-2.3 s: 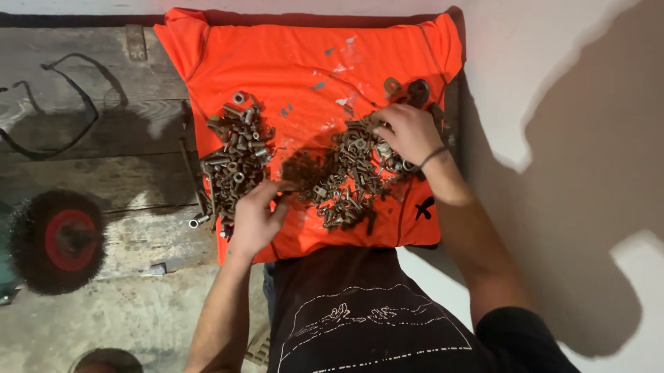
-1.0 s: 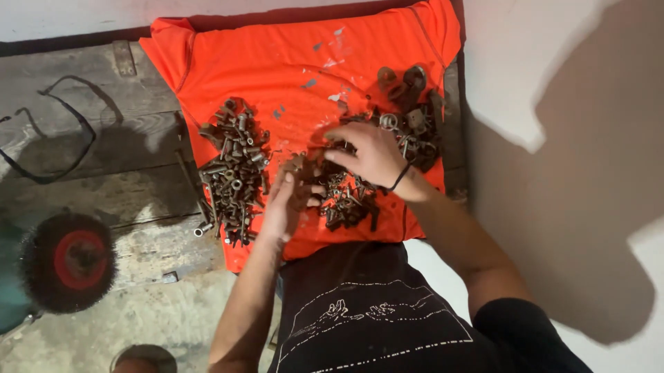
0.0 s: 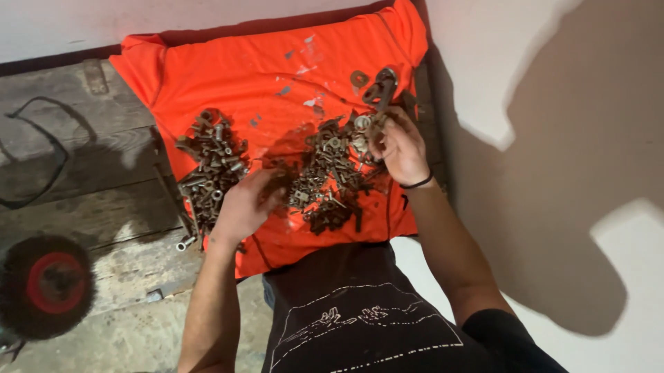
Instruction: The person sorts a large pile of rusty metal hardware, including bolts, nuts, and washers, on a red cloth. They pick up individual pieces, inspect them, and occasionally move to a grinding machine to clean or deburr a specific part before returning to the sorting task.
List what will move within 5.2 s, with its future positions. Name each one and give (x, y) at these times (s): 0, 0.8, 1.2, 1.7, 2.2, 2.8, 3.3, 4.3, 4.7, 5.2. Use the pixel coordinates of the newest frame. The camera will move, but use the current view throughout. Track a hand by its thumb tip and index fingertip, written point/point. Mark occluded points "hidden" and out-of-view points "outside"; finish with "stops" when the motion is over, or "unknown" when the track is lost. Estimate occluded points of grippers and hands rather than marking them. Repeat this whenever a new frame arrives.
flat rusty metal bar: (383, 106) (409, 104) (409, 104) (409, 104) (409, 104) (409, 104) hidden hidden hidden hidden
short rusty bolt with nut: hidden hidden hidden hidden hidden (329, 157) (326, 233) (298, 330) (290, 348) outside
left hand: (280, 190)/(275, 170) (313, 153)/(311, 131) (321, 130)/(317, 119) (353, 105)/(350, 96) (334, 113)/(349, 111) (332, 162)/(333, 161) (324, 238)/(322, 240) (292, 327)/(293, 323) (280, 350)/(284, 345) outside
right hand: (390, 121)/(383, 114) (427, 137)/(430, 129) (425, 139)/(427, 134) (425, 138)/(427, 134) (425, 140)/(427, 135) (421, 150)/(423, 144) (330, 234)/(328, 227) (308, 339)/(304, 329) (296, 354)/(294, 346) outside

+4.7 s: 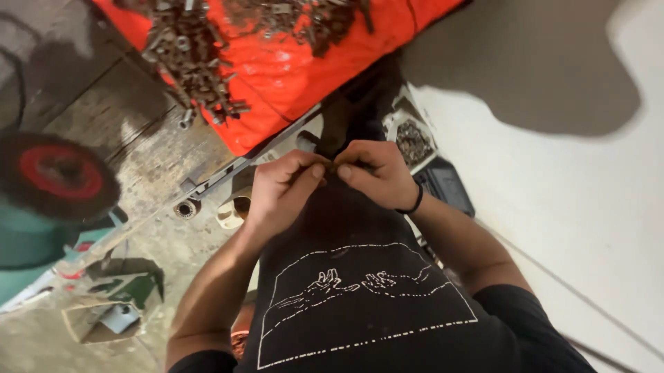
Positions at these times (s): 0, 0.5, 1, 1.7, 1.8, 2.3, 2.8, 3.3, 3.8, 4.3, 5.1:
short rusty bolt with nut: (332, 166) (240, 234) (240, 237) hidden hidden hidden hidden hidden hidden hidden hidden
left hand: (319, 168)/(324, 164) (232, 245)/(223, 235) (228, 240)/(232, 234) (303, 203)/(301, 198) (311, 200)/(308, 192) (315, 183)/(312, 172) (328, 153)/(325, 142) (311, 35)/(300, 16) (295, 42)/(288, 29) (341, 22)/outside (310, 19)/(297, 9)
right hand: (342, 171)/(338, 166) (253, 225)/(256, 227) (243, 234)/(254, 232) (378, 147)/(379, 143) (394, 151)/(392, 150) (386, 114)/(384, 110) (415, 117)/(413, 113) (358, 15)/(353, 2) (319, 0)/outside outside (351, 19)/outside

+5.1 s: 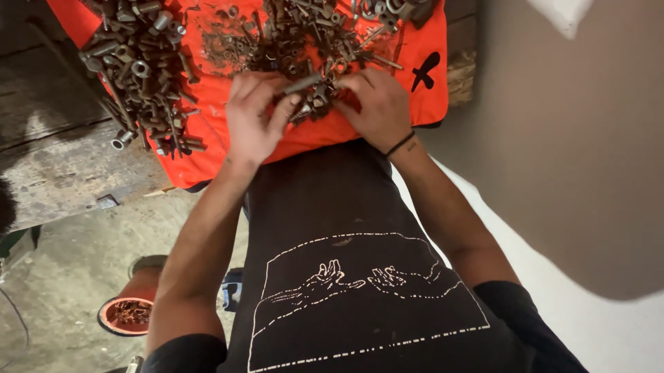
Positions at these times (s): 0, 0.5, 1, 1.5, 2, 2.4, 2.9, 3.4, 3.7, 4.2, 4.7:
grey metal sleeve: (302, 84) (295, 85) (288, 86) (281, 87) (281, 87) (281, 87) hidden hidden hidden hidden hidden
round brass fitting: hidden hidden hidden (372, 105) (368, 123) (352, 120) (353, 62) outside stops
left hand: (297, 98)/(288, 85) (288, 95)/(289, 69) (336, 78)/(338, 70) (360, 105)/(357, 107) (354, 125)/(351, 121) (351, 137)/(349, 111) (302, 144)/(316, 125) (270, 156)/(274, 139) (255, 139)/(259, 122) outside outside
right hand: (336, 104)/(342, 83) (352, 95)/(354, 89) (397, 75)/(400, 69) (393, 109)/(396, 88) (370, 133)/(376, 113) (364, 125)/(365, 101) (354, 71)/(353, 52) outside (326, 21)/(317, 7) (383, 78)/(387, 66) (381, 77)/(383, 68)

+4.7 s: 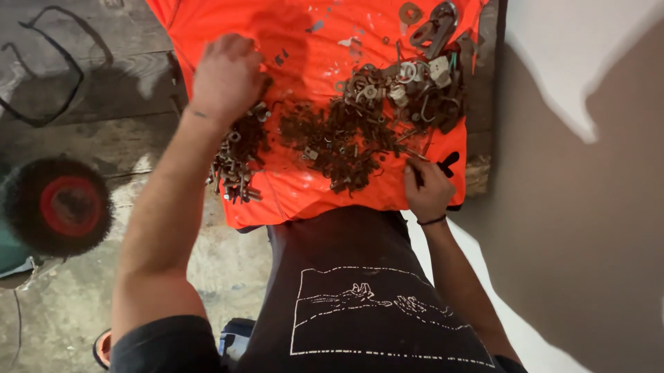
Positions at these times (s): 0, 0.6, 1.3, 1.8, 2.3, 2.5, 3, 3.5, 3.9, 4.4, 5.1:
small metal washer: hidden hidden hidden (334, 145) (344, 152) (366, 104) hidden hidden hidden hidden hidden
small rusty fastener: hidden hidden hidden hidden hidden hidden hidden hidden (352, 128) (350, 186) (452, 90)
left hand: (262, 77)/(261, 63) (299, 115)/(305, 107) (308, 109)/(306, 102) (331, 149)/(336, 144) (342, 164)/(342, 156) (372, 136)/(372, 127) (323, 142)/(328, 126) (308, 156)/(310, 141) (316, 177)/(325, 161) (333, 201)/(336, 184) (331, 195)/(336, 177)
right hand: (409, 165)/(412, 159) (409, 170)/(412, 163) (405, 170)/(409, 162) (404, 169)/(408, 161) (406, 170)/(409, 162) (406, 169)/(409, 161) (407, 166)/(410, 159) (341, 142)/(338, 127) (351, 134)/(352, 118) (356, 192)/(357, 175) (447, 96)/(456, 81)

